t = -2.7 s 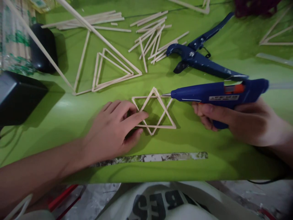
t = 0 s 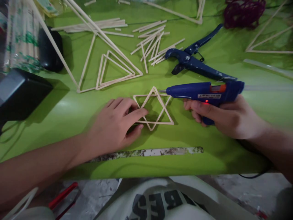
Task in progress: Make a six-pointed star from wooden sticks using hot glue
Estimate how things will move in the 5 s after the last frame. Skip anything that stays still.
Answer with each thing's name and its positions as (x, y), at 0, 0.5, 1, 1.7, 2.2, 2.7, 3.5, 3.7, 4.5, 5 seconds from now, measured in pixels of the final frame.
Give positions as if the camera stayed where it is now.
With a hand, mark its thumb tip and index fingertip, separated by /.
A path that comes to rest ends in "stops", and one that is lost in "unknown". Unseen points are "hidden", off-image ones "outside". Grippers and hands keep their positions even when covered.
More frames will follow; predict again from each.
blue hot glue gun: (207, 94) (247, 83) outside (229, 108) (222, 108) (221, 109) (221, 109) (221, 109) (222, 108) (222, 107)
left hand: (139, 122)/(145, 113) (139, 122)/(145, 112) (138, 122)/(145, 111) (136, 123)/(145, 112) (137, 122)/(146, 112) (138, 121)/(145, 113) (137, 122)/(147, 113) (138, 121)/(147, 105) (138, 121)/(147, 108) (136, 121)/(148, 112)

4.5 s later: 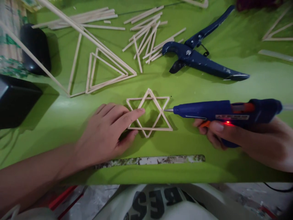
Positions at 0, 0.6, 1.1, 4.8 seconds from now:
right hand: (212, 130)/(206, 128) (210, 125)/(207, 133) (210, 126)/(205, 132) (204, 125)/(210, 138)

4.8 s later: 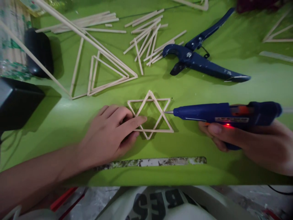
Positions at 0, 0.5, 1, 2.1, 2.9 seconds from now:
blue hot glue gun: (228, 116) (227, 114) (227, 113) (227, 110) (228, 113)

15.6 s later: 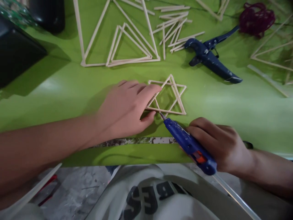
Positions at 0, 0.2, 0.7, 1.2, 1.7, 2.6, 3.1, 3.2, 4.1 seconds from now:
right hand: (188, 139)/(186, 137) (189, 139)/(190, 142) (186, 138)/(192, 144) stops

